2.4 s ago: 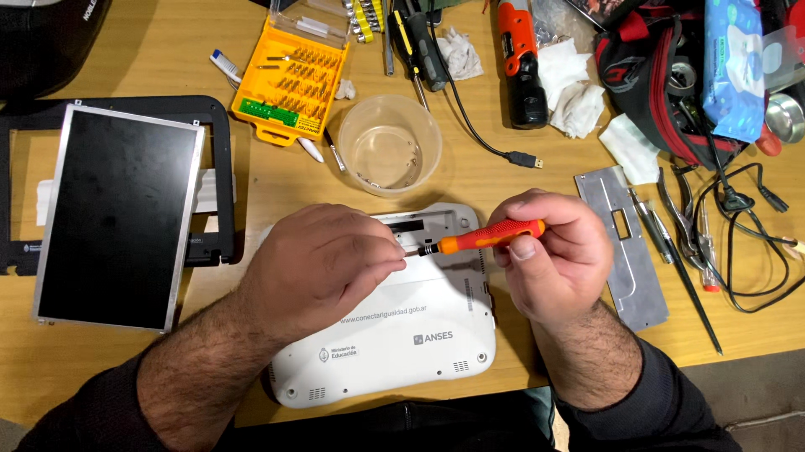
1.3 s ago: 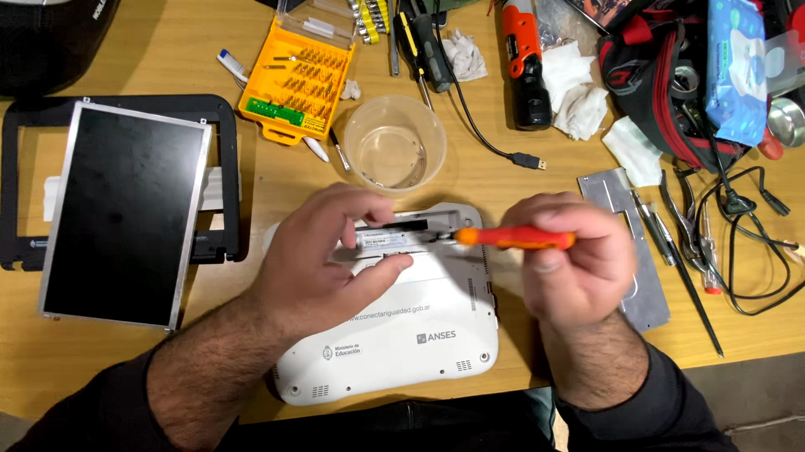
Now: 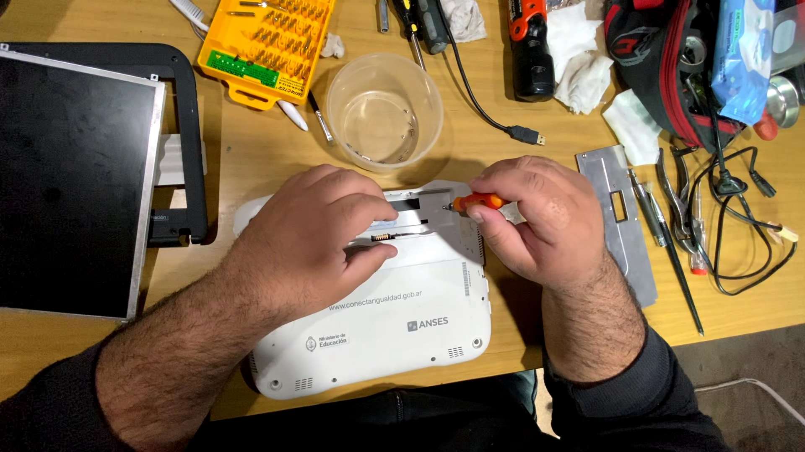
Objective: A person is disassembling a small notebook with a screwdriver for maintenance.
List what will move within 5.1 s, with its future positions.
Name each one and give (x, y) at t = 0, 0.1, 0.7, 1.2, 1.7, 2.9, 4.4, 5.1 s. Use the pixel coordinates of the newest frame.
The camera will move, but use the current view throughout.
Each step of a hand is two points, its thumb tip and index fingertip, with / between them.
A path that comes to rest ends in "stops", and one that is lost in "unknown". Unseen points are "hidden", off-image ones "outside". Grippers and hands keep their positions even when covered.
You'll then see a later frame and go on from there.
red and orange screwdriver: (475, 202) (475, 203) (460, 208) (472, 200) (458, 198) (474, 203) (486, 191) (477, 189)
left hand: (391, 255)/(392, 217) (389, 255)/(392, 218) (400, 258)/(399, 215) (457, 218)/(477, 175) (457, 225)/(487, 146) (463, 215)/(475, 154) (454, 217)/(497, 140) (471, 210)/(479, 143)
right hand: (470, 206)/(476, 187) (467, 206)/(476, 187) (450, 227)/(459, 195) (437, 227)/(484, 197) (431, 218)/(464, 191) (450, 228)/(455, 170) (456, 207)/(500, 196) (446, 223)/(487, 184)

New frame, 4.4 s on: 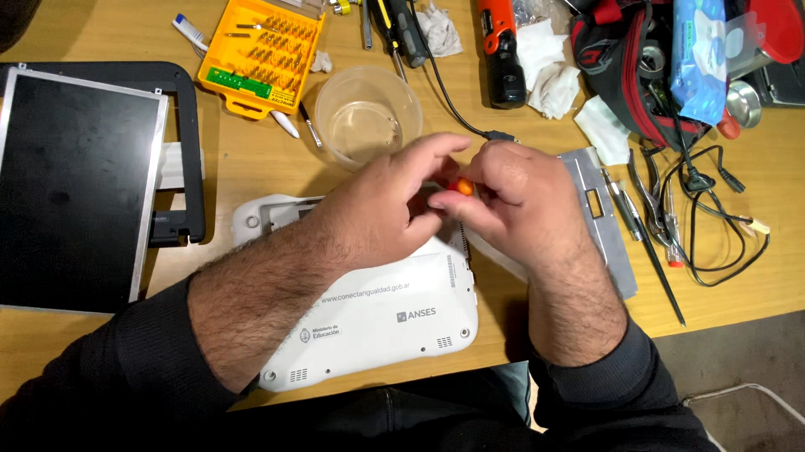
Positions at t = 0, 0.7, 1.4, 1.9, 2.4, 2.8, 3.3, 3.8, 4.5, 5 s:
red and orange screwdriver: (460, 187) (452, 186) (445, 191) (444, 194) (443, 200) (451, 188) (452, 189) (510, 170) (444, 223) (441, 232)
left hand: (432, 212)/(467, 141) (448, 206)/(453, 144) (433, 197)/(451, 149) (439, 199)/(450, 152) (432, 201)/(456, 155) (448, 209)/(449, 154) (434, 202)/(446, 142) (357, 224)/(355, 214) (381, 242)/(376, 238) (382, 243)/(380, 244)
right hand: (433, 203)/(474, 192) (423, 216)/(462, 181) (456, 188)/(439, 173) (458, 193)/(438, 179) (448, 205)/(428, 183) (423, 214)/(460, 182) (435, 204)/(452, 180) (531, 167)/(530, 149) (474, 233)/(473, 206) (451, 248)/(454, 221)

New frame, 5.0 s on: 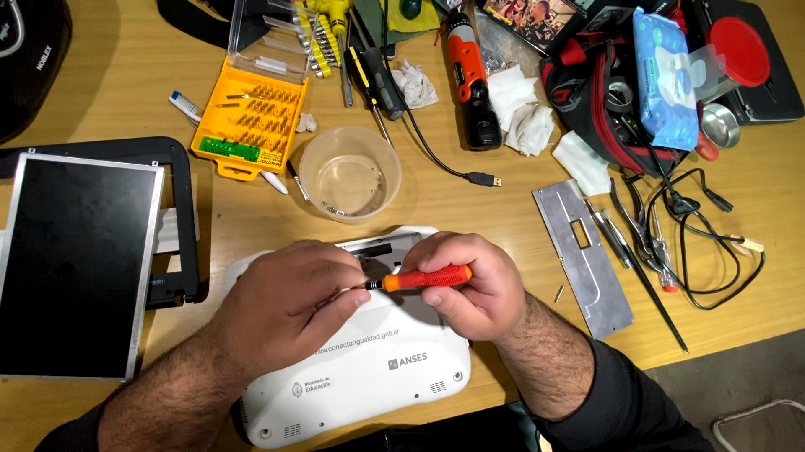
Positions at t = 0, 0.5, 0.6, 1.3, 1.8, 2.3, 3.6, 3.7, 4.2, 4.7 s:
red and orange screwdriver: (418, 279) (439, 268) (441, 266) (464, 246) (411, 280) (405, 283) (424, 303) (427, 298) (442, 270) (442, 262)
clear round plastic container: (350, 173) (350, 173) (350, 173) (390, 223) (404, 282) (404, 289) (402, 297) (403, 295) (404, 286) (405, 286)
left hand: (362, 292)/(361, 293) (330, 241)/(332, 206) (330, 241)/(332, 207) (340, 259)/(339, 267) (350, 303)/(354, 296) (349, 305)/(351, 303) (354, 309)/(357, 305) (352, 310)/(359, 302) stops
right hand: (428, 293)/(429, 266) (447, 283)/(450, 256) (449, 281)/(453, 255) (484, 270)/(495, 233) (421, 295)/(417, 272) (415, 294)/(409, 276) (426, 307)/(420, 295) (430, 302)/(428, 286) (448, 260)/(453, 242) (453, 248)/(458, 230)

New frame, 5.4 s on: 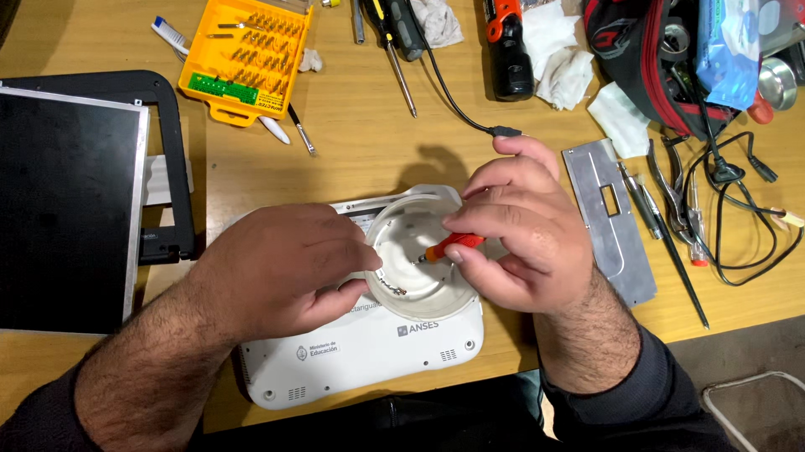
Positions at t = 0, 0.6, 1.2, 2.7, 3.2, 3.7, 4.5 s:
red and orange screwdriver: (450, 246) (461, 242) (487, 217) (468, 239) (463, 247) (427, 267) (404, 221)
clear round plastic container: (423, 257) (423, 258) (414, 222) (370, 130) stops
left hand: (363, 283)/(370, 266) (364, 280)/(371, 265) (359, 260)/(366, 240) (389, 247)/(393, 246) (378, 249)/(389, 240) (378, 260)/(371, 267) (332, 228)/(348, 209)
right hand: (447, 243)/(448, 228) (461, 239)/(461, 219) (511, 212)/(515, 183) (502, 249)/(514, 218) (496, 261)/(509, 230) (453, 295)/(444, 268) (417, 229)/(405, 190)

